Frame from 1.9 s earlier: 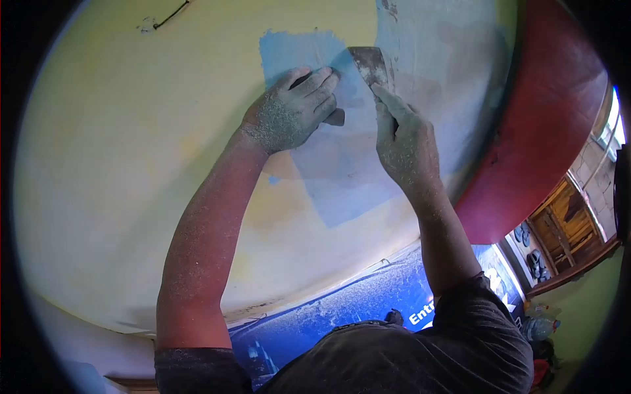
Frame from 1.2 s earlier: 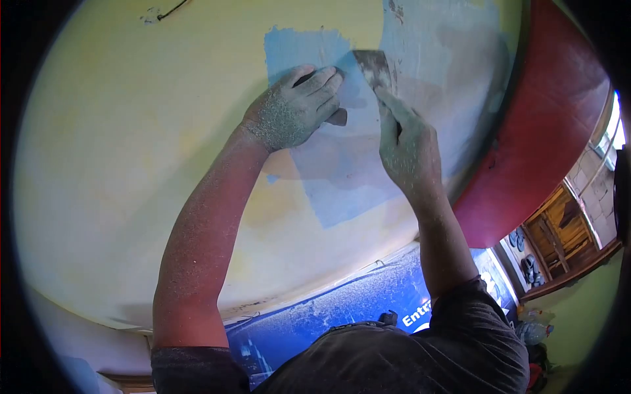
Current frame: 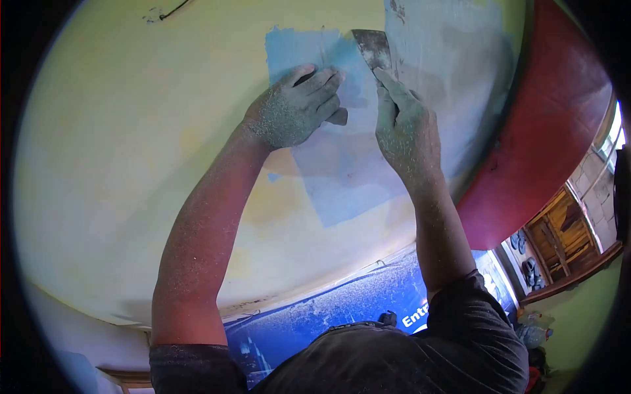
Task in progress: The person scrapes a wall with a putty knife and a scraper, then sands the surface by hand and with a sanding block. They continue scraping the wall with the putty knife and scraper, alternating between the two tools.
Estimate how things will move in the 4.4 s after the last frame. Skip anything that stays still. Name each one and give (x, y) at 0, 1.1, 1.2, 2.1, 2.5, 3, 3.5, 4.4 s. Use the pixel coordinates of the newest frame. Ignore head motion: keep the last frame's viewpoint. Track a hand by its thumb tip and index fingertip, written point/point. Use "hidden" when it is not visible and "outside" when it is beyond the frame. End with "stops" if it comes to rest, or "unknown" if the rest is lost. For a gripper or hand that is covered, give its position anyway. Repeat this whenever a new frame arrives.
metal putty knife: (380, 67) (375, 76) (375, 83) (375, 77) (368, 80) (369, 67) (371, 71) (379, 96)
right hand: (385, 93)/(379, 72) (384, 102)/(377, 83) (384, 107)/(378, 88) (383, 103)/(374, 84) (376, 105)/(370, 88) (377, 93)/(371, 75) (377, 95)/(372, 74) (384, 120)/(379, 97)

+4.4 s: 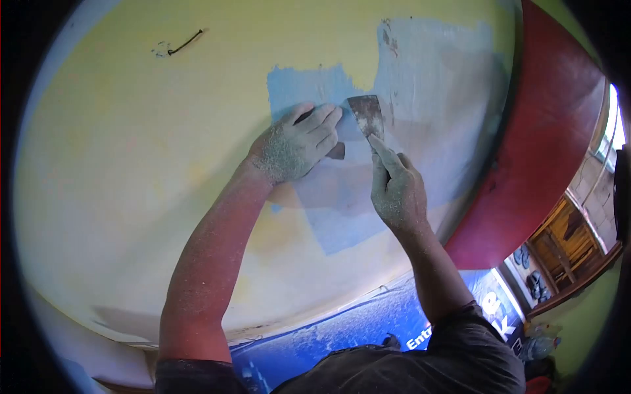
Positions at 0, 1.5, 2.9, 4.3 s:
metal putty knife: (374, 132) (392, 232) (398, 128) (396, 122)
folded brown sandpaper: (333, 149) (328, 150) (358, 143) (360, 142)
left hand: (321, 145)/(326, 131) (308, 152)/(329, 134) (334, 150)/(352, 122) (341, 146)/(354, 122)
right hand: (378, 155)/(374, 132) (393, 250)/(395, 236) (405, 153)/(403, 135) (403, 148)/(400, 130)

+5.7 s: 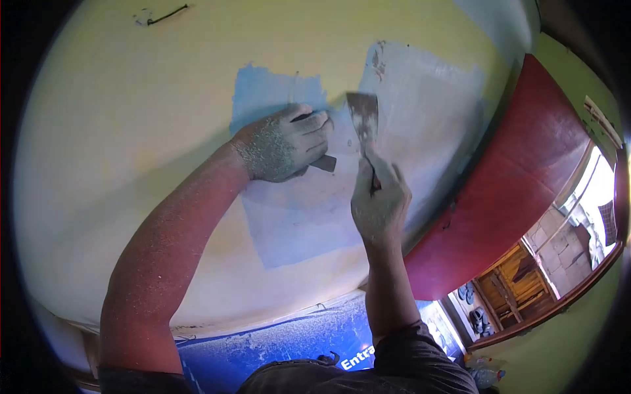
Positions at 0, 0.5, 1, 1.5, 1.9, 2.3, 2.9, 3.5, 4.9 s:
metal putty knife: (367, 140) (362, 149) (369, 140) (361, 159) (362, 158) (369, 146) (373, 139) (354, 180) (334, 199)
folded brown sandpaper: (322, 162) (324, 161) (323, 160) (323, 161) (322, 161) (321, 162) (321, 159) (320, 162) (348, 232)
left hand: (301, 160)/(315, 139) (305, 157)/(317, 136) (301, 163)/(318, 140) (299, 160)/(317, 138) (299, 157)/(316, 138) (298, 160)/(316, 141) (300, 159)/(321, 139) (299, 160)/(326, 138) (345, 227)/(348, 198)
right hand: (368, 163)/(367, 147) (363, 174)/(365, 156) (371, 167)/(372, 149) (364, 180)/(364, 161) (367, 179)/(367, 162) (373, 173)/(372, 155) (374, 162)/(376, 142) (349, 211)/(360, 187) (351, 220)/(333, 218)

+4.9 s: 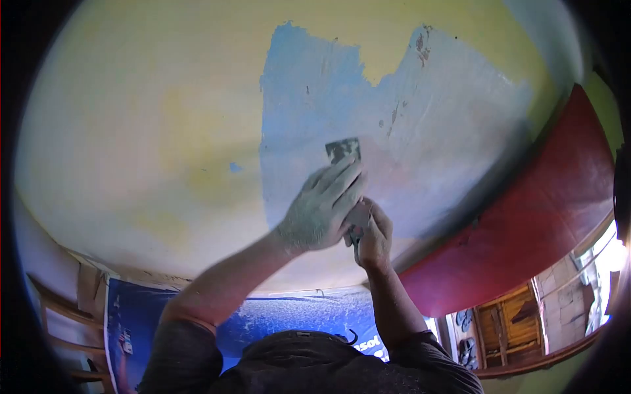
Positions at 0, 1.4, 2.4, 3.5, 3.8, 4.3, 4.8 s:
metal putty knife: (353, 177) (380, 118) (387, 129) (388, 129) (389, 126) (388, 120) (385, 121)
folded brown sandpaper: (359, 215) (371, 142) (374, 149) (377, 148) (379, 146) (378, 140) (374, 141)
left hand: (357, 209)/(366, 178) (365, 124)/(373, 107) (369, 129)/(379, 113) (373, 131)/(377, 119) (375, 130)/(383, 111) (372, 121)/(383, 104) (368, 121)/(378, 106)
right hand: (365, 204)/(348, 198) (388, 152)/(390, 124) (393, 157)/(396, 128) (394, 159)/(398, 130) (394, 154)/(397, 125) (393, 151)/(396, 121) (391, 151)/(396, 119)

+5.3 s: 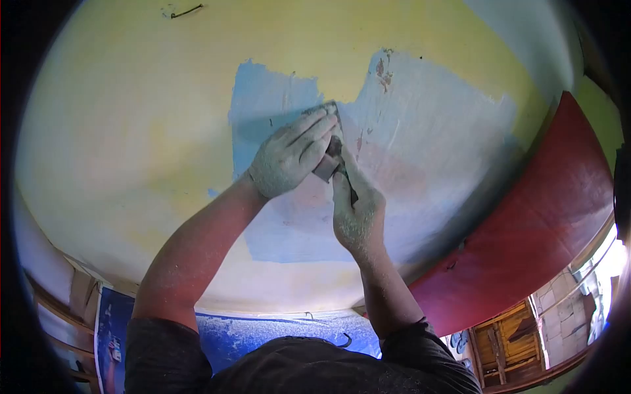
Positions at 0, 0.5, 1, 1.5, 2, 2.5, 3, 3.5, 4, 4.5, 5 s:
metal putty knife: (335, 147) (329, 142) (325, 133) (328, 123) (330, 142) (334, 147) (339, 122) (344, 193) (354, 202) (337, 282) (345, 277)
folded brown sandpaper: (324, 167) (319, 163) (316, 153) (318, 142) (320, 162) (321, 165) (327, 141) (299, 181) (299, 105) (306, 131) (314, 151)
left hand: (320, 149)/(329, 131) (314, 146)/(322, 129) (309, 134)/(317, 115) (313, 128)/(316, 114) (313, 144)/(322, 127) (317, 146)/(323, 133) (320, 123)/(332, 104) (297, 188)/(292, 170) (287, 112)/(298, 84) (285, 135)/(307, 115) (293, 151)/(317, 134)
right hand: (341, 178)/(346, 146) (335, 173)/(340, 144) (331, 160)/(335, 132) (335, 156)/(338, 128) (334, 172)/(341, 143) (340, 180)/(344, 150) (344, 156)/(351, 125) (349, 218)/(355, 203) (357, 227)/(364, 201) (334, 305)/(344, 284) (340, 301)/(352, 279)

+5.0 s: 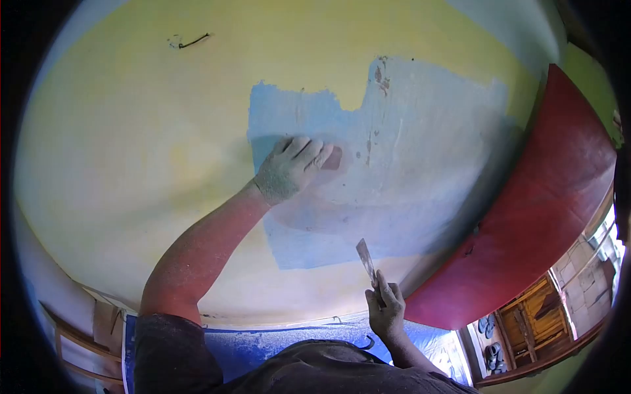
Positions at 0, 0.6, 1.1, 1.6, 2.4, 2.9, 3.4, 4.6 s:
metal putty knife: (372, 271) (395, 258) (399, 262) (392, 261) (379, 256) (383, 259) (390, 260) (377, 152)
folded brown sandpaper: (329, 158) (381, 139) (377, 168) (347, 204) (302, 195) (339, 149) (370, 137) (286, 84)
left hand: (311, 160)/(330, 141) (363, 141)/(383, 123) (365, 177)/(379, 158) (334, 210)/(349, 197) (290, 200)/(299, 183) (320, 148)/(339, 134) (354, 140)/(370, 125) (264, 92)/(276, 66)
right hand: (369, 294)/(378, 272) (392, 281)/(402, 259) (394, 283)/(404, 263) (390, 283)/(399, 262) (377, 278)/(385, 255) (380, 280)/(388, 258) (388, 282)/(396, 261) (376, 181)/(379, 156)

